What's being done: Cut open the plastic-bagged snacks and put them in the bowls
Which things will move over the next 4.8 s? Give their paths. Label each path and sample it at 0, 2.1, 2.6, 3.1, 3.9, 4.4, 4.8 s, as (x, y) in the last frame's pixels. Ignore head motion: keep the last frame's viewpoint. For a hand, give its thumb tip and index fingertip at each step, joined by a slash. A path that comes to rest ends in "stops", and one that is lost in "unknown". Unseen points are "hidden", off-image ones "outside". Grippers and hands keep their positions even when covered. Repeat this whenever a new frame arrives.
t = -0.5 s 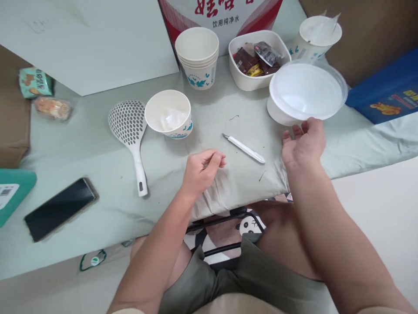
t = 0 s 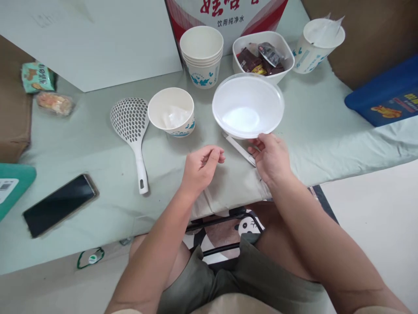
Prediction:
translucent white plastic bowl: (248, 106) (221, 99) stops
white tub of dark snack packets: (263, 57) (308, 71) (302, 52) (296, 30) stops
leaf-print paper bowl: (172, 112) (172, 112) (172, 112) (172, 112) (166, 116) (166, 92) (291, 108)
left hand: (220, 148)/(225, 155) (305, 81)/(311, 86) unknown
right hand: (257, 134)/(259, 137) (316, 85)/(323, 89) unknown

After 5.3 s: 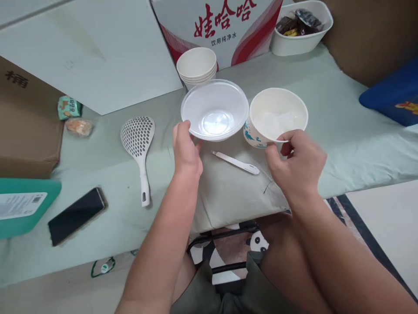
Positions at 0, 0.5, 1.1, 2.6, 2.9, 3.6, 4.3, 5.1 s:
translucent white plastic bowl: (241, 92) (261, 77) (273, 77) stops
leaf-print paper bowl: (276, 118) (260, 126) (224, 111) stops
white slotted strainer spoon: (139, 147) (139, 147) (139, 147) (48, 115) (57, 124) (71, 169) (128, 151) (126, 137)
orange snack with barcode: (79, 127) (79, 127) (79, 127) (79, 127) (79, 127) (121, 168) (113, 162) (139, 150)
clear plastic wrap: (79, 127) (79, 127) (79, 127) (79, 127) (79, 127) (121, 168) (113, 162) (139, 150)
right hand: (274, 146)/(279, 147) (260, 151)/(261, 152) (200, 158)/(202, 138) (65, 144)/(65, 134) (72, 147)/(68, 138) (107, 194)/(119, 172) (168, 187)/(175, 171) (192, 176)/(191, 172)

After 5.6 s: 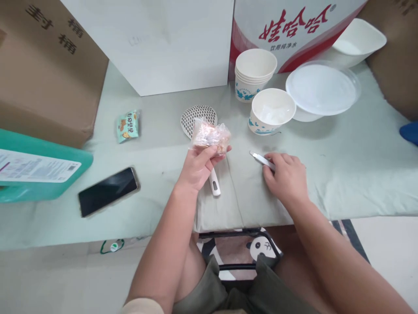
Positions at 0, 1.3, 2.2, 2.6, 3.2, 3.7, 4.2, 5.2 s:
orange snack with barcode: (211, 138) (237, 153) (220, 144) (214, 143) (244, 158) (219, 144) (246, 161) (244, 170)
clear plastic wrap: (211, 138) (237, 149) (220, 142) (214, 142) (246, 157) (229, 162) (243, 177) (233, 188)
white utility knife: (264, 160) (247, 160) (237, 170) (257, 159) (263, 158) stops
left hand: (221, 145)/(217, 137) (239, 138)/(242, 139) (208, 125)/(217, 130) (203, 123)/(215, 129) (250, 145)/(248, 149) (203, 123)/(218, 133) (244, 142)/(243, 137) (253, 151)/(253, 152)
right hand: (267, 166)/(265, 159) (247, 169)/(240, 153) (240, 179)/(228, 165) (258, 164)/(256, 160) (253, 169)/(252, 169) (244, 183)/(240, 188) (249, 170)/(255, 170) (263, 162)/(264, 165)

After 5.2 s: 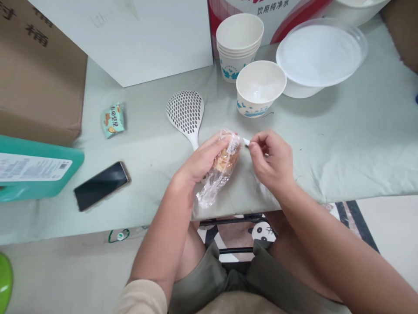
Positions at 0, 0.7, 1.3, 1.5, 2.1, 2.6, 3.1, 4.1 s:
orange snack with barcode: (226, 156) (227, 156) (228, 158) (227, 157) (227, 158) (217, 164) (216, 136) (200, 126)
clear plastic wrap: (216, 176) (219, 175) (220, 178) (221, 177) (219, 177) (210, 178) (227, 137) (218, 119)
left hand: (234, 135)/(237, 137) (235, 137)/(238, 141) (236, 136)/(238, 144) (233, 136)/(235, 144) (235, 138)/(238, 142) (226, 146)/(231, 147) (206, 119)/(213, 118) (205, 141)/(199, 111)
right hand: (247, 146)/(248, 150) (241, 154)/(244, 157) (240, 153)/(242, 156) (237, 151)/(234, 151) (249, 149)/(249, 152) (271, 140)/(270, 145) (245, 144)/(250, 138) (252, 146)/(260, 126)

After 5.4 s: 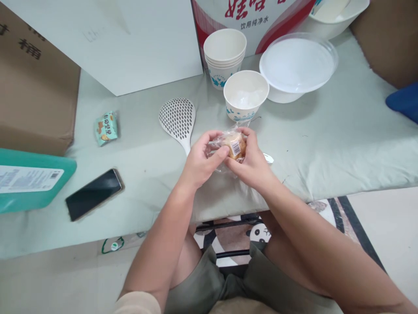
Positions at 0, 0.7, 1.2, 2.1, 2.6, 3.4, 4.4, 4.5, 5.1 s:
orange snack with barcode: (234, 147) (266, 133) (262, 140) (264, 136) (277, 129) (308, 51) (285, 78) stops
clear plastic wrap: (222, 147) (208, 128) (201, 137) (220, 131) (201, 120) (183, 120) (186, 122) (194, 133) (231, 161)
left hand: (228, 144)/(225, 136) (184, 129)/(186, 135) (172, 123)/(176, 137) (195, 131)/(200, 143) (167, 126)/(174, 149) (140, 121)/(158, 146) (139, 124)/(154, 147) (140, 128)/(150, 158) (180, 141)/(185, 147)
right hand: (223, 158)/(235, 132) (247, 139)/(263, 121) (250, 143)/(251, 132) (253, 138)/(250, 130) (262, 131)/(267, 126) (297, 72)/(310, 46) (246, 102)/(244, 102) (254, 108)/(249, 109) (268, 130)/(266, 142)

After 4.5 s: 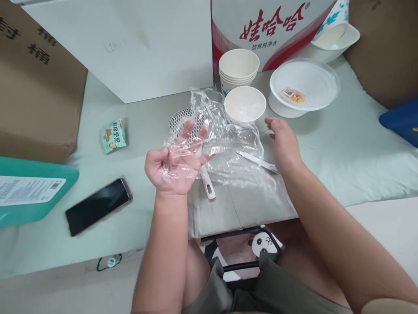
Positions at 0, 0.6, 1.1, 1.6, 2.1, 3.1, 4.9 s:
clear plastic wrap: (222, 147) (252, 174) (264, 184) (246, 179) (246, 176) (252, 179) (245, 149)
left hand: (173, 141)/(177, 170) (205, 153)/(209, 159) (227, 156)/(243, 164) (228, 146)/(215, 154) (222, 139)/(218, 154) (217, 144)/(233, 151) (211, 158)/(211, 149)
right hand: (270, 122)/(262, 123) (286, 145)/(283, 155) (282, 159)/(281, 158) (266, 159)/(265, 159) (268, 154)/(267, 156) (269, 151)/(269, 157) (262, 160)/(258, 149)

